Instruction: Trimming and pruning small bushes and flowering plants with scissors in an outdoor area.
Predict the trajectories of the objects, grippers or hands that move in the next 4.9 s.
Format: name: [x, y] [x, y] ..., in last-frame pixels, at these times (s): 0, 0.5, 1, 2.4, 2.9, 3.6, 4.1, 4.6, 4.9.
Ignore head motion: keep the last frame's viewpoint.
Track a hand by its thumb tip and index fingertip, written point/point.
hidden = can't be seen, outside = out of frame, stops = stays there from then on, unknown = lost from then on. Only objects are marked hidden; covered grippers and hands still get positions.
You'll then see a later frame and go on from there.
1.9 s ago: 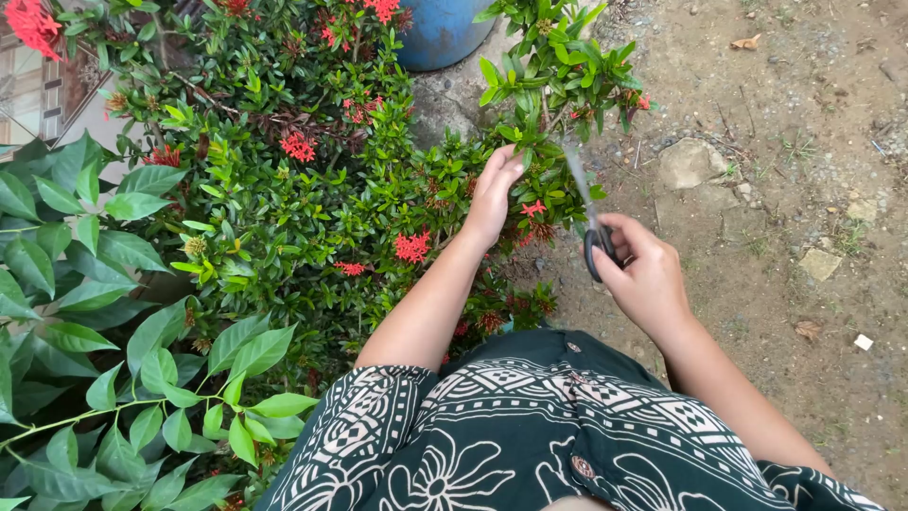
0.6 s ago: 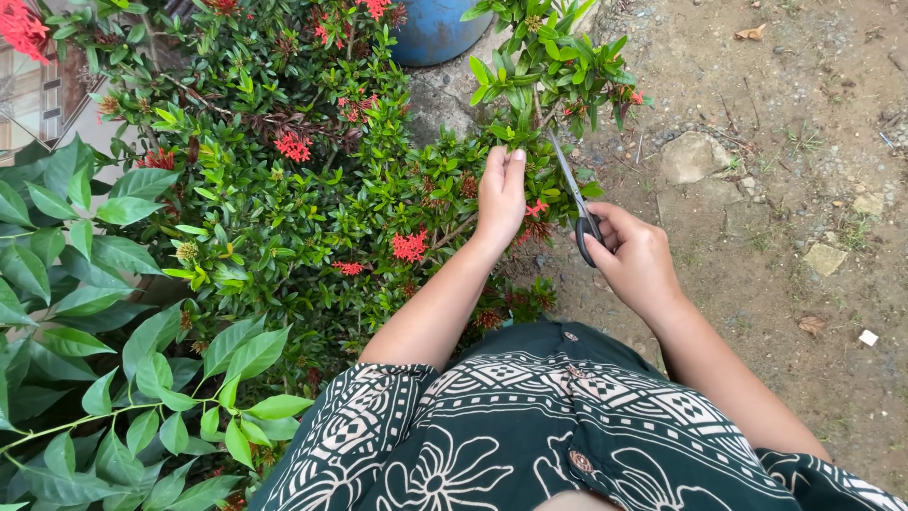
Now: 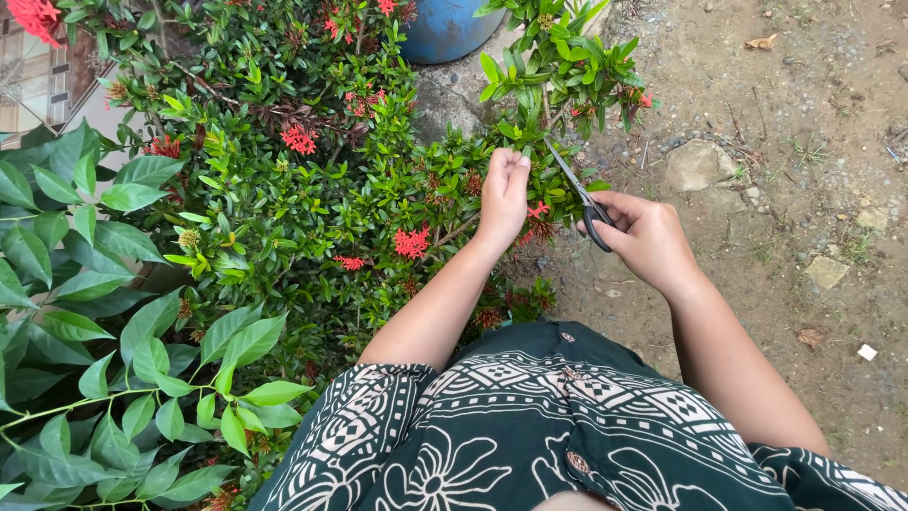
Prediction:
black-handled scissors: [586, 202] [592, 213] [582, 207] [581, 179] [588, 180] [581, 179] [593, 173] [567, 178] [568, 178]
left hand: [525, 158]/[522, 165] [518, 159]/[520, 164] [520, 161]/[522, 168] [515, 161]/[515, 168] [514, 161]/[513, 167] [521, 166]/[523, 165] [512, 140]/[513, 141] [504, 120]/[495, 119] [505, 115]/[499, 106]
right hand: [593, 224]/[589, 199] [606, 235]/[587, 223] [595, 217]/[575, 213] [585, 203]/[575, 183] [594, 211]/[586, 184] [587, 207]/[581, 184] [589, 200]/[588, 179] [562, 200]/[566, 185] [563, 203]/[570, 184]

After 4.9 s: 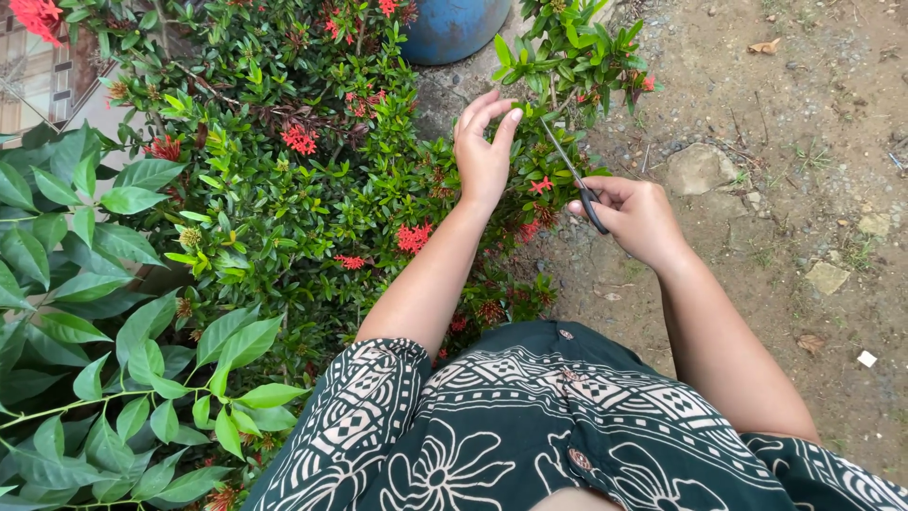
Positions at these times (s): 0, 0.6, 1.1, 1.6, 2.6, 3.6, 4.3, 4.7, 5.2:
black-handled scissors: [579, 182] [581, 182] [580, 167] [575, 166] [602, 189] [588, 216] [584, 206] [599, 215] [587, 215]
left hand: [517, 114]/[512, 105] [514, 117]/[508, 117] [523, 123]/[516, 122] [528, 130]/[520, 129] [482, 151]/[465, 157] [526, 160]/[519, 165] [527, 159]/[522, 163] [536, 165]/[528, 171] [535, 164]/[528, 167]
right hand: [573, 208]/[581, 188] [568, 219]/[586, 191] [588, 203]/[599, 153] [584, 199]/[588, 159] [609, 208]/[583, 204] [596, 223]/[580, 237] [591, 222]/[575, 223] [616, 231]/[590, 239] [597, 226]/[577, 235]

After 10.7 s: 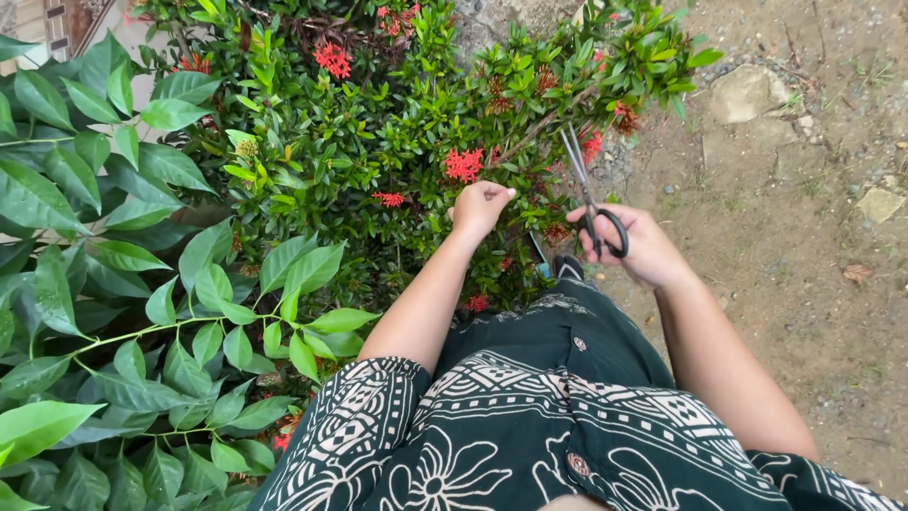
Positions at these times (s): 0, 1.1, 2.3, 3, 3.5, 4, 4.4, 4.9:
black-handled scissors: [589, 202] [542, 231] [534, 243] [535, 240] [533, 239] [534, 232] [533, 236] [533, 229]
left hand: [514, 193]/[506, 196] [515, 190]/[511, 193] [506, 194]/[504, 196] [509, 192]/[505, 198] [512, 179]/[510, 186] [513, 182]/[509, 189] [505, 171]/[499, 183] [520, 179]/[513, 181]
right hand: [595, 220]/[573, 218] [544, 241]/[536, 249] [530, 250]/[528, 266] [529, 252]/[534, 265] [528, 243]/[524, 259] [529, 238]/[526, 251] [538, 238]/[522, 255] [546, 220]/[517, 244]

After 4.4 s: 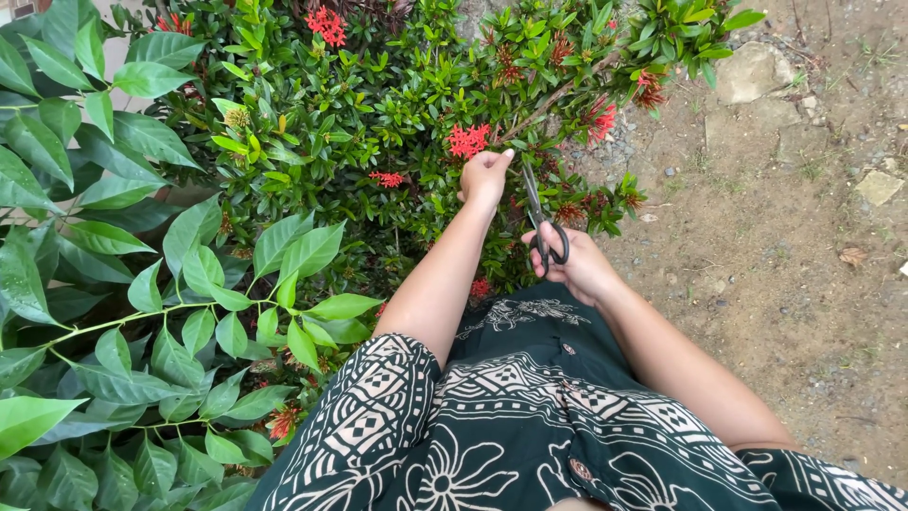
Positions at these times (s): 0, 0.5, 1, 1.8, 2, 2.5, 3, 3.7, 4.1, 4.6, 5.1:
black-handled scissors: [539, 220] [539, 212] [538, 211] [538, 208] [539, 209] [535, 217] [536, 217] [640, 191] [683, 162] [680, 156] [669, 146]
left hand: [511, 150]/[505, 163] [526, 160]/[519, 162] [522, 158]/[518, 160] [526, 162]/[521, 163] [525, 161]/[521, 162] [520, 165]/[516, 167] [515, 167]/[511, 168] [582, 123]/[578, 124] [618, 85]/[603, 66] [611, 100]/[591, 75] [613, 99]/[597, 79]
right hand: [544, 223]/[526, 240] [553, 204]/[522, 228] [552, 201]/[520, 227] [550, 196]/[521, 218] [548, 197]/[521, 219] [547, 206]/[522, 227] [546, 198]/[518, 222] [630, 215]/[616, 201] [661, 189]/[659, 169] [675, 178]/[655, 168] [668, 169]/[646, 157]

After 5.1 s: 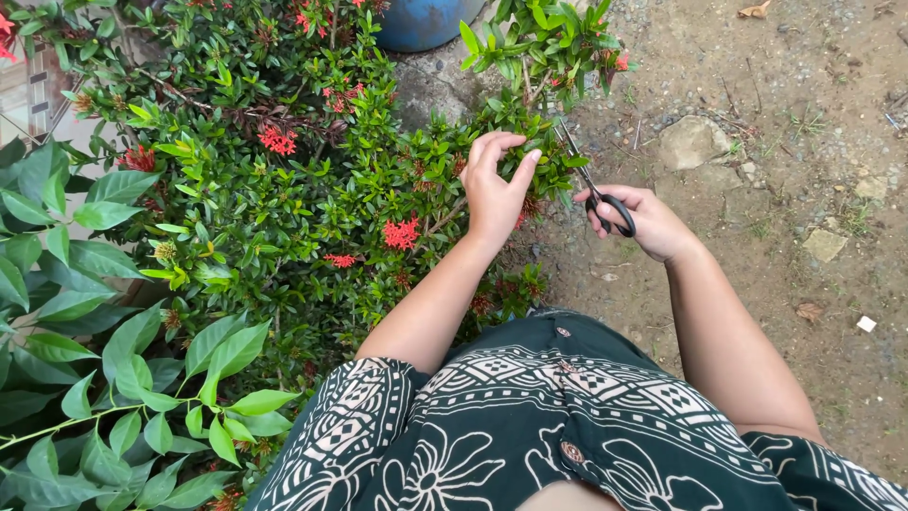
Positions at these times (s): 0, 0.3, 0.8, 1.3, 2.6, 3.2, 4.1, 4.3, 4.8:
black-handled scissors: [593, 189] [587, 192] [586, 188] [586, 182] [582, 209] [551, 228] [551, 220] [549, 221] [544, 212]
left hand: [536, 155]/[521, 141] [522, 144]/[512, 136] [521, 149]/[511, 134] [503, 148]/[500, 134] [509, 162]/[503, 168] [508, 168]/[505, 173] [522, 168]/[520, 174] [509, 172]/[495, 151] [519, 160]/[514, 165]
right hand: [595, 208]/[578, 200] [589, 213]/[573, 204] [586, 213]/[574, 204] [586, 199]/[572, 197] [587, 235]/[568, 226] [547, 245]/[545, 256] [546, 239]/[538, 237] [545, 241]/[538, 241] [542, 231]/[534, 231]

